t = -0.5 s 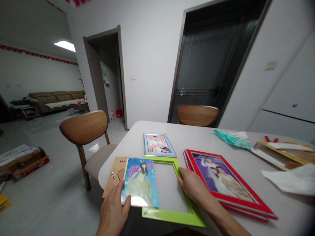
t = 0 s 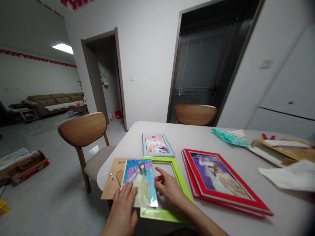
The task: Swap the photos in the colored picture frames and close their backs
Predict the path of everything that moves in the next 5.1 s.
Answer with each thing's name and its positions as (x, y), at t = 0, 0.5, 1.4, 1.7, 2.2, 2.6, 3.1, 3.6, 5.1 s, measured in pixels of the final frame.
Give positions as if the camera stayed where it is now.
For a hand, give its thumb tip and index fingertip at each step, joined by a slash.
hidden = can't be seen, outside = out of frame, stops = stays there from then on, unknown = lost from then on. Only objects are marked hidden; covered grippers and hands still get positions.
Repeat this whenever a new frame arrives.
green picture frame: (164, 187) (164, 187) (164, 187) (164, 187) (164, 187) (164, 187) (164, 187) (159, 183) (158, 181)
larger brown backing board with stand: (117, 175) (117, 175) (117, 175) (117, 175) (117, 175) (117, 176) (156, 178) stops
photo of girl in yellow dress: (140, 183) (139, 161) (165, 183) (164, 183) (162, 184) (162, 184) hidden hidden hidden
left hand: (130, 211)/(138, 189) (132, 182)/(133, 168) (156, 211)/(157, 190) (157, 211)/(158, 193) (117, 200)/(119, 180) (112, 193)/(112, 182) (153, 201)/(153, 185) (158, 215)/(156, 194) (151, 217)/(151, 204)
right hand: (157, 181)/(154, 168) (153, 169)/(151, 159) (172, 170)/(166, 164) (170, 170)/(171, 170) (154, 178)/(153, 171) (128, 193)/(126, 179) (176, 199)/(170, 185) (175, 203)/(169, 190) (171, 178)/(169, 182)

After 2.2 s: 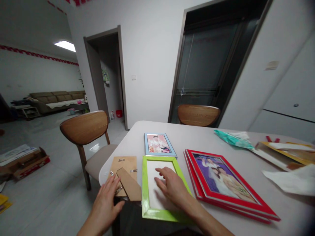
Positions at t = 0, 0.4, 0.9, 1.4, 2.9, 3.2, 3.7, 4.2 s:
green picture frame: (165, 186) (165, 186) (165, 186) (162, 184) stops
larger brown backing board with stand: (123, 176) (122, 175) (163, 180) (164, 181) (161, 179) (161, 180) (159, 180) (157, 180)
left hand: (119, 199)/(121, 179) (114, 192)/(114, 181) (156, 201)/(156, 186) (160, 216)/(158, 194) (153, 218)/(153, 204) (152, 218)/(153, 203) (153, 220)/(153, 202) (153, 220)/(154, 196)
right hand: (157, 178)/(155, 171) (130, 193)/(127, 178) (179, 200)/(173, 186) (178, 204)/(171, 191) (173, 178)/(171, 182) (159, 180)/(154, 179) (149, 184)/(148, 184) (153, 161)/(154, 163)

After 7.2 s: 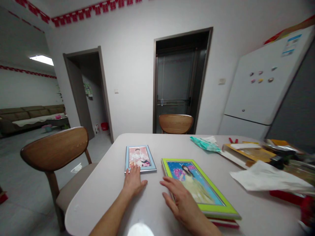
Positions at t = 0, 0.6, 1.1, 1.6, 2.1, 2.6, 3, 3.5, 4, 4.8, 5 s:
light blue picture frame: (140, 158) (141, 208) (130, 193) (133, 198) (133, 198) (134, 197) (134, 199) (134, 198) (134, 198) (134, 201) (133, 201)
pink portrait photo with cream paper insert: (139, 157) (140, 206) hidden hidden hidden hidden hidden hidden hidden hidden hidden
left hand: (146, 179)/(142, 166) outside/(143, 228) (116, 225)/(106, 204) outside/(122, 215) outside/(127, 227) outside/(126, 227) outside/(125, 228) outside/(125, 226) outside/(124, 218) outside/(125, 228) outside/(125, 226)
right hand: (166, 193)/(160, 182) (155, 193)/(154, 178) (135, 212)/(132, 195) (136, 220)/(130, 215) (131, 212)/(129, 214) (120, 194)/(120, 196) (138, 185)/(137, 187) (143, 189)/(143, 192) (148, 188)/(144, 191) stops

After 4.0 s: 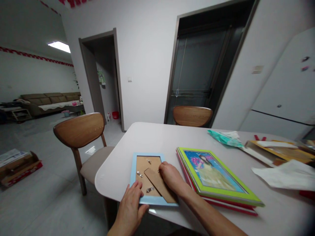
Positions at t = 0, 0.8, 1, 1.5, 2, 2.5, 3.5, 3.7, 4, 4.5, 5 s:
light blue picture frame: (151, 176) (150, 178) (148, 178) (149, 179) (149, 180) (152, 180) (157, 177) (158, 175) (156, 174) (155, 181) (155, 179)
smaller brown backing board with stand: (151, 176) (149, 177) (148, 177) (148, 178) (148, 180) (151, 174) (118, 176) (115, 174) stops
pink portrait photo with cream paper insert: hidden hidden hidden hidden hidden hidden (157, 175) (157, 171) (147, 164) (132, 182) (136, 182)
left hand: (143, 205)/(144, 190) (144, 208)/(145, 197) (144, 208)/(146, 195) (145, 208)/(146, 198) (146, 212)/(147, 195) (147, 200)/(144, 181) (111, 178)/(111, 168) (136, 182)/(133, 168) (148, 176)/(148, 161) (115, 186)/(111, 178) (122, 184)/(119, 182)
right hand: (164, 170)/(160, 172) (165, 171)/(160, 171) (164, 172)/(161, 173) (166, 177)/(162, 177) (164, 171)/(160, 170) (160, 180)/(156, 172) (172, 172)/(172, 160) (170, 166)/(172, 153) (165, 164)/(167, 151) (173, 180)/(169, 169) (153, 181)/(149, 177)

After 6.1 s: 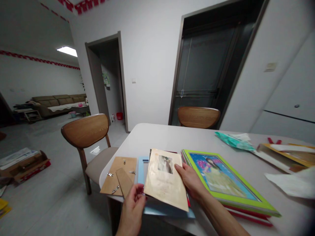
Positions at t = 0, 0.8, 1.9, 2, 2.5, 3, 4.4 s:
light blue picture frame: (160, 184) (160, 184) (160, 184) (160, 184) (160, 184) (160, 184) (151, 175)
smaller brown backing board with stand: (120, 175) (120, 175) (120, 175) (120, 175) (120, 175) (121, 177) (149, 173)
pink portrait photo with cream paper insert: (165, 178) (161, 180) (157, 179) (157, 179) (159, 180) (159, 180) hidden
left hand: (148, 195)/(147, 187) (153, 205)/(152, 188) (153, 204)/(156, 203) (152, 204)/(156, 203) (143, 200)/(145, 190) (109, 194)/(111, 185) (149, 205)/(150, 199)
right hand: (173, 165)/(169, 163) (166, 167)/(168, 176) (169, 187)/(166, 179) (168, 182)/(165, 179) (164, 183)/(162, 181) (123, 195)/(124, 183) (164, 190)/(158, 183)

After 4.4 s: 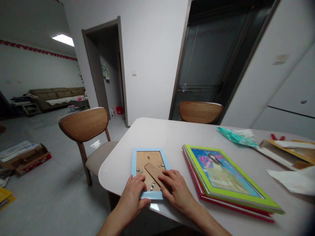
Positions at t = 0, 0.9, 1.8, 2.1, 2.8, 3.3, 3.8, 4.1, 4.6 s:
left hand: (148, 200)/(149, 194) (146, 206)/(146, 196) (148, 207)/(148, 193) (147, 207)/(148, 190) (147, 208)/(148, 194) (148, 209)/(148, 191) (148, 207)/(149, 189) (148, 206)/(148, 184) (149, 208)/(149, 188)
right hand: (164, 185)/(158, 178) (163, 169)/(161, 169) (156, 163)/(153, 162) (147, 157)/(145, 158) (148, 154)/(149, 156) (149, 153)/(149, 156) (143, 171)/(142, 173) (140, 172)/(139, 173) (139, 173)/(139, 177)

